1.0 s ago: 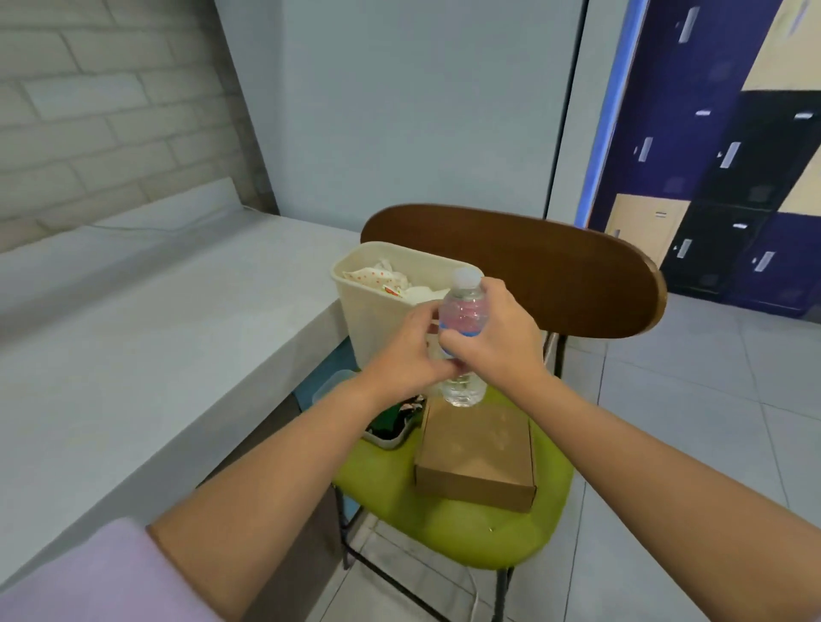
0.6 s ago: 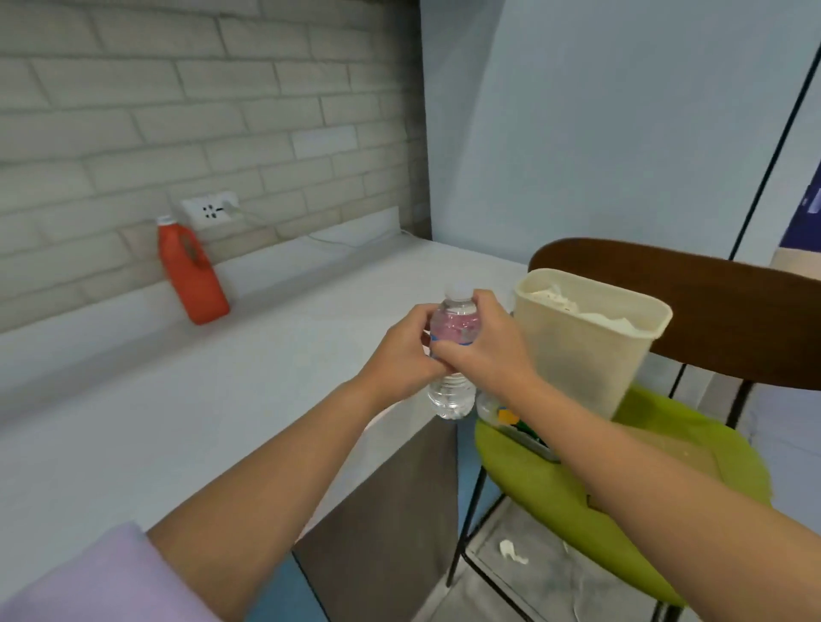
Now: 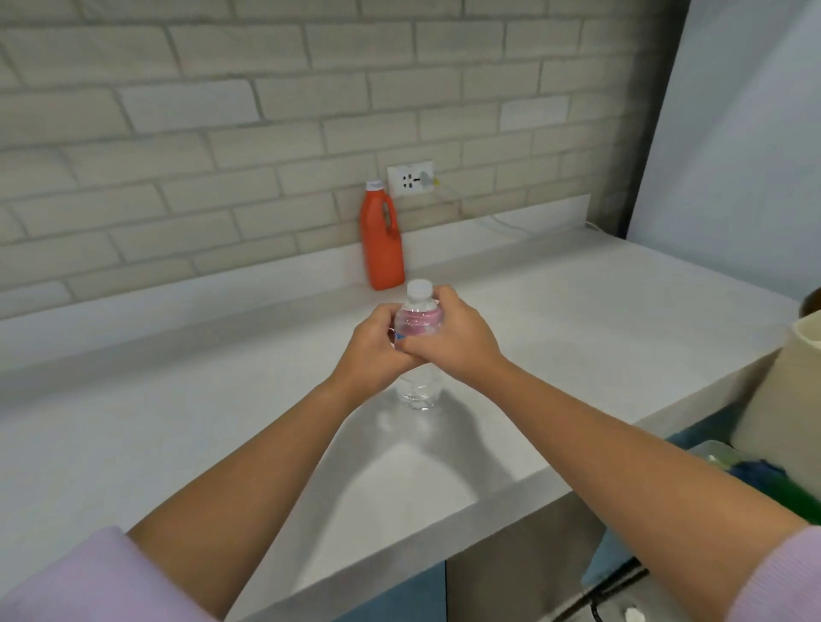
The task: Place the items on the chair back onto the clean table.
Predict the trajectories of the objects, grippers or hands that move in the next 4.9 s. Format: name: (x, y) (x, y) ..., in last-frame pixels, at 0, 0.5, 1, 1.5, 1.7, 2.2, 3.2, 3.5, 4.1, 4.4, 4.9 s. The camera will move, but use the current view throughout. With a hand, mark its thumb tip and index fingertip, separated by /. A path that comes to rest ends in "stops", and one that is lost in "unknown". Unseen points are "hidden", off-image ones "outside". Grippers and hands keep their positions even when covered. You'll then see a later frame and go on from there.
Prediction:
clear plastic water bottle: (418, 344) (362, 283) (348, 263) (352, 253) stops
brown cardboard box: outside outside outside outside outside outside outside outside outside outside (484, 313)
left hand: (436, 352)/(416, 317) (377, 278)/(353, 263) (359, 257)/(339, 250) (365, 252)/(346, 244) (355, 254)/(329, 244) (414, 292)/(406, 284) outside outside outside (740, 403)/(707, 419) (421, 284)/(416, 307)
right hand: (400, 340)/(418, 301) (384, 282)/(384, 267) (389, 295)/(383, 291) (393, 314)/(390, 310) (395, 311)/(392, 303) (442, 336)/(446, 317) outside outside outside outside (538, 279)/(540, 303)

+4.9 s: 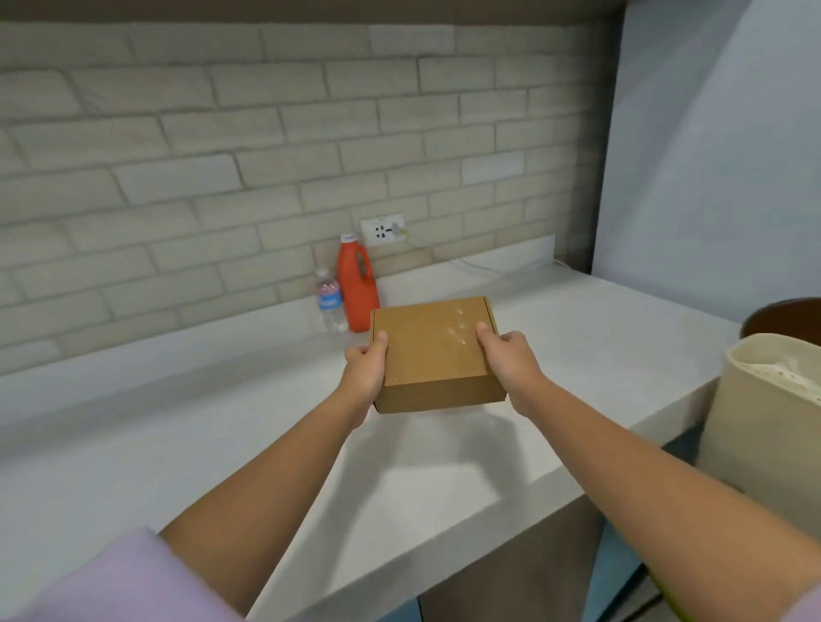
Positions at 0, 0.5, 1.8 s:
brown cardboard box: (436, 353) (308, 346) (292, 335)
left hand: (380, 328)/(379, 349) (262, 341)/(269, 356) (290, 339)/(255, 343)
right hand: (484, 320)/(490, 341) (338, 324)/(340, 333) (319, 322)/(325, 325)

